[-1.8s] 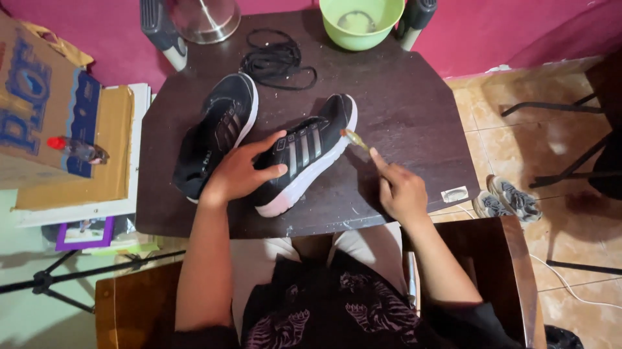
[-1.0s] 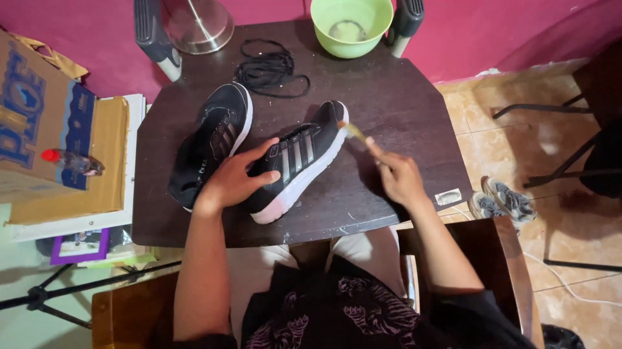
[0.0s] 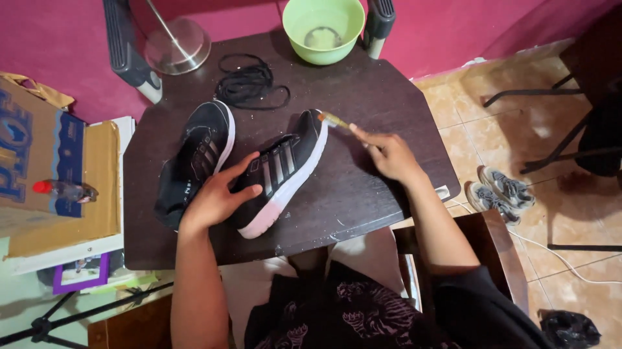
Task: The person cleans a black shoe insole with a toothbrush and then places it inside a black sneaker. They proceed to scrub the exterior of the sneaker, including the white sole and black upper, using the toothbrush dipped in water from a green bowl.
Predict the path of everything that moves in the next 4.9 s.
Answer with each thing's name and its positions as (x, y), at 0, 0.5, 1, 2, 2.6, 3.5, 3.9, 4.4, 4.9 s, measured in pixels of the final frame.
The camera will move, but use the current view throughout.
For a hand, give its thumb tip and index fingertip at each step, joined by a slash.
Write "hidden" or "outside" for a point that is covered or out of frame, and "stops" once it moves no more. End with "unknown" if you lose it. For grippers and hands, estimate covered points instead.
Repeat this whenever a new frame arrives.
black sneaker with white sole: (283, 174) (282, 174) (282, 176) (283, 172) (282, 173) (265, 179) (294, 193) (291, 191) (284, 185)
yellow toothbrush: (343, 125) (338, 125) (331, 145) (319, 189) (291, 229) (345, 197) (353, 216) (349, 227) (356, 214)
left hand: (262, 190)/(259, 154) (263, 189)/(258, 154) (263, 190)/(258, 155) (265, 189)/(259, 157) (265, 191)/(256, 159) (276, 201)/(253, 191) (312, 191)/(296, 198) (302, 196)/(285, 209) (291, 189)/(277, 200)
right hand: (370, 147)/(351, 135) (360, 140)/(346, 131) (354, 159)/(340, 149) (344, 210)/(325, 194) (329, 241)/(310, 222) (363, 229)/(353, 205) (389, 239)/(368, 226) (372, 248)/(357, 244) (380, 238)/(367, 222)

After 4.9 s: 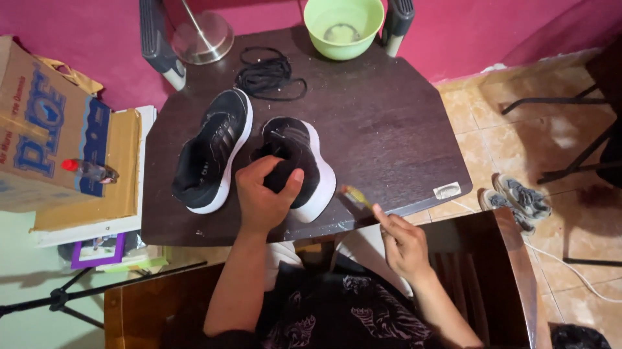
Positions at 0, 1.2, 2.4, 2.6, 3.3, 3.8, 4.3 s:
black sneaker with white sole: (295, 165) (294, 162) (290, 162) (289, 167) (300, 156) (300, 159) (283, 175)
yellow toothbrush: (363, 202) (360, 184) (320, 207) (314, 217) (320, 230) (338, 190) (307, 201)
left hand: (302, 169)/(289, 179) (298, 168)/(285, 179) (277, 192)/(268, 186) (273, 199)/(265, 186) (295, 177)/(285, 173) (295, 179)/(286, 170) (249, 208)/(250, 191)
right hand: (386, 227)/(374, 210) (381, 214)/(371, 195) (351, 226)/(331, 214) (344, 223)/(325, 210) (361, 247)/(337, 234) (362, 215)/(348, 197) (334, 228)/(315, 216)

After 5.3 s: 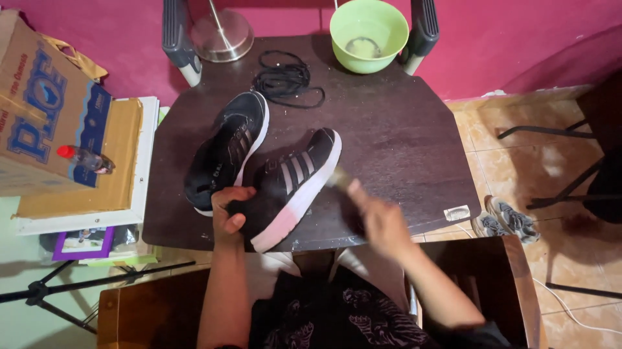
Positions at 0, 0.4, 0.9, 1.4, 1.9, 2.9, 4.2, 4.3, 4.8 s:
black sneaker with white sole: (292, 188) (296, 188) (292, 188) (297, 191) (298, 191) (300, 208) (331, 185) (335, 186) (328, 177)
yellow toothbrush: (344, 181) (328, 207) (355, 162) (332, 197) (309, 227) (396, 31) (391, 29) (386, 40) (395, 29)
left hand: (246, 222)/(252, 203) (254, 221)/(256, 205) (249, 222)/(252, 203) (255, 225)/(258, 205) (259, 226)/(259, 212) (272, 265)/(268, 254) (330, 194)/(327, 158) (327, 194)/(328, 162) (321, 181)/(312, 142)
right hand: (365, 208)/(349, 206) (346, 228)/(323, 208) (376, 193)/(364, 175) (352, 222)/(344, 225) (348, 251)/(322, 235) (410, 43)/(404, 46) (408, 56)/(401, 37) (404, 63)/(394, 50) (410, 60)/(402, 40)

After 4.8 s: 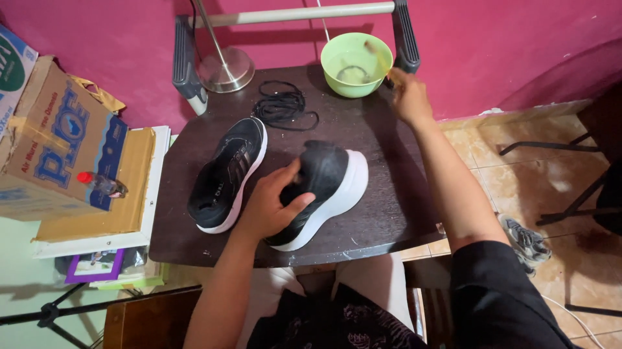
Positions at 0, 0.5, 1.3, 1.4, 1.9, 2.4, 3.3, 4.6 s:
black sneaker with white sole: (319, 194) (306, 188) (313, 192) (313, 192) (314, 193) (315, 198) (314, 198) (302, 212)
yellow toothbrush: (381, 61) (391, 58) (359, 201) (326, 238) (303, 258) (353, 208) (377, 183) (389, 199)
left hand: (312, 198)/(303, 162) (322, 167)/(317, 140) (318, 175)/(321, 162) (318, 176)/(321, 165) (321, 178)/(324, 167) (323, 185)/(323, 170) (324, 186)/(325, 175) (304, 205)/(333, 170)
right hand: (397, 88)/(389, 70) (403, 85)/(397, 64) (379, 240)/(370, 210) (353, 273)/(341, 249) (334, 299)/(318, 272) (375, 245)/(363, 224) (398, 225)/(388, 200) (397, 226)/(395, 208)

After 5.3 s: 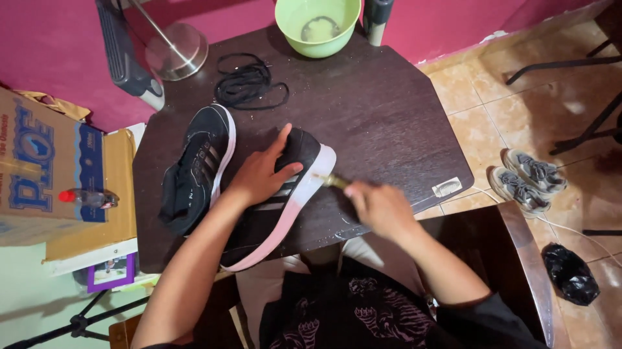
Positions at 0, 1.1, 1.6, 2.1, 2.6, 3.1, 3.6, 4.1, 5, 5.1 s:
black sneaker with white sole: (282, 199) (282, 203) (280, 201) (279, 202) (287, 195) (287, 208) (287, 211) stops
yellow toothbrush: (336, 182) (343, 162) (340, 165) (355, 149) (372, 192) (353, 211) (358, 209) (355, 215) (342, 224) (356, 189)
left hand: (301, 167)/(288, 126) (304, 164)/(309, 136) (301, 163)/(307, 134) (296, 175)/(286, 124) (284, 216)/(301, 197) (307, 221)/(306, 206) (303, 226)/(302, 209) (303, 225)/(302, 208) (292, 222)/(303, 199) (291, 222)/(300, 198)
right hand: (346, 190)/(353, 198) (355, 175)/(357, 181) (350, 178)/(352, 184) (365, 160)/(363, 167) (386, 203)/(392, 221) (367, 218)/(373, 227) (373, 213)/(375, 224) (368, 218)/(371, 228) (354, 224)/(371, 230) (370, 194)/(383, 203)

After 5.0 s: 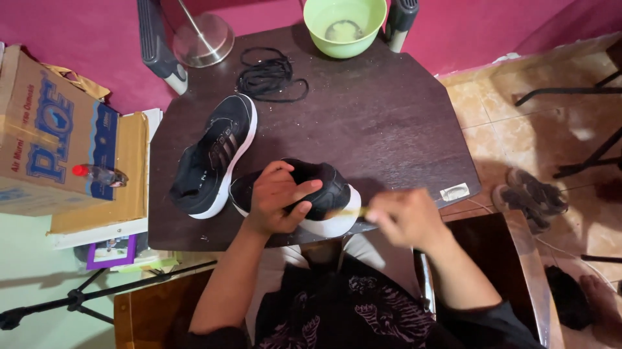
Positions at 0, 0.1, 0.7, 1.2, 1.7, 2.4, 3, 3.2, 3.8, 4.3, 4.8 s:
black sneaker with white sole: (303, 197) (303, 196) (301, 197) (302, 198) (305, 199) (306, 200) (315, 163) (318, 165) (308, 152) (307, 150) (292, 138)
yellow toothbrush: (352, 212) (368, 180) (354, 234) (358, 229) (368, 205) (372, 208) (398, 163) (374, 162) (332, 167) (320, 172) (330, 154)
left hand: (308, 203)/(320, 182) (306, 203)/(317, 181) (299, 205)/(311, 183) (300, 203)/(312, 182) (294, 206)/(307, 183) (283, 211)/(295, 183) (345, 147)/(348, 116) (345, 152)/(359, 115) (324, 121)/(335, 95) (323, 118)/(332, 93) (290, 219)/(262, 134)
right hand: (364, 213)/(379, 221) (381, 186)/(393, 196) (365, 232)/(380, 238) (367, 228)/(382, 237) (378, 209)/(388, 224) (382, 211)/(387, 230) (401, 189)/(403, 162) (389, 196)/(380, 166) (356, 202)/(336, 174) (347, 204)/(327, 180) (353, 188)/(337, 161)

